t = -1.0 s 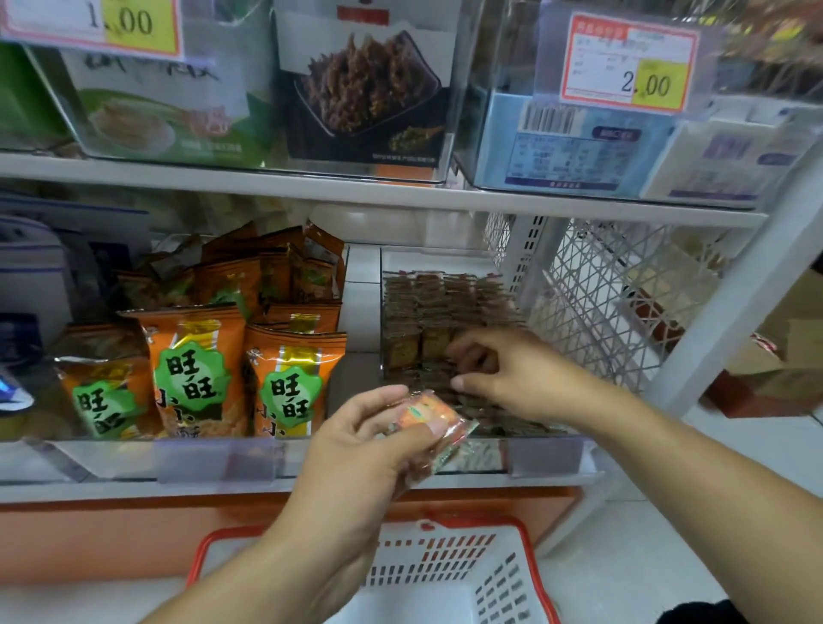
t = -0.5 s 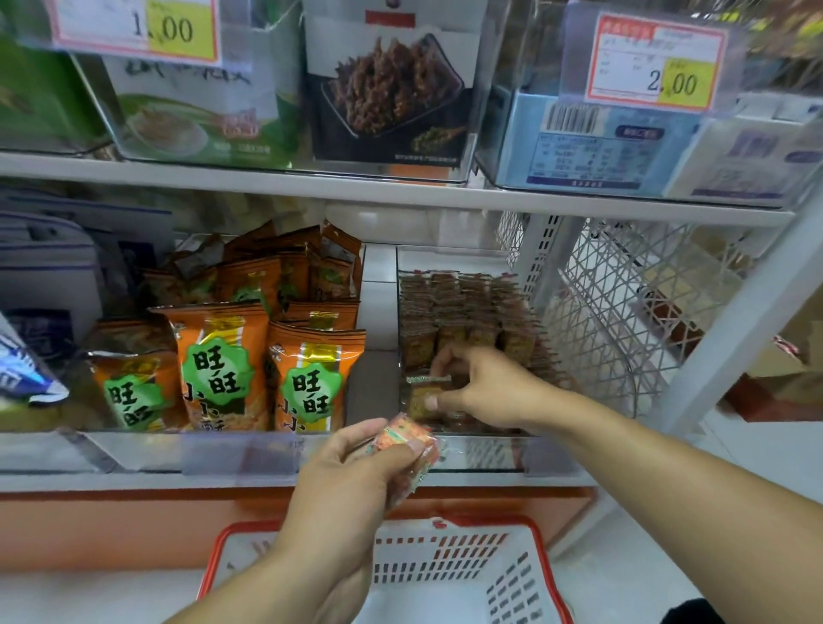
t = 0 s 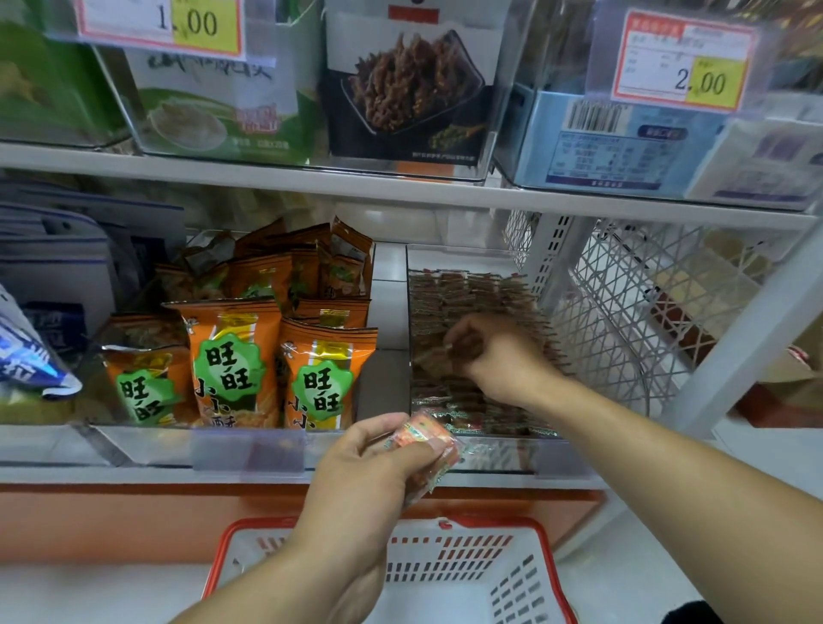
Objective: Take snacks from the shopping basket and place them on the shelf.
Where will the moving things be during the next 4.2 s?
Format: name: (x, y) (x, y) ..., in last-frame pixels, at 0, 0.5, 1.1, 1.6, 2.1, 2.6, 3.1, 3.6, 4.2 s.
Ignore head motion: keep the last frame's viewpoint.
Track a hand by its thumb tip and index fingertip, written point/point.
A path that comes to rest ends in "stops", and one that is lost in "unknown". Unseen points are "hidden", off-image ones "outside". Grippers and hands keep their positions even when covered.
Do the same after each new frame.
small clear-wrapped orange snack: (426, 440) (431, 428) (457, 377) (469, 408) (465, 353) (466, 351) (466, 351) (466, 351) hidden
small clear-wrapped orange snack: (427, 475) (435, 465) (446, 451) (448, 468) (445, 442) (452, 414) (478, 398) (529, 353) hidden
left hand: (438, 448)/(413, 418) (446, 440)/(418, 409) (450, 428)/(433, 410) (445, 448)/(455, 425) (442, 445)/(438, 396) (457, 434)/(447, 386) (450, 427)/(453, 390) (490, 417)/(518, 356) (456, 375)/(453, 299)
right hand: (438, 369)/(447, 347) (444, 358)/(434, 338) (475, 410)/(465, 383) (475, 417)/(464, 386) (474, 352)/(462, 338) (476, 341)/(480, 339) (483, 435)/(469, 408) (519, 355)/(519, 337) (501, 347)/(488, 331)

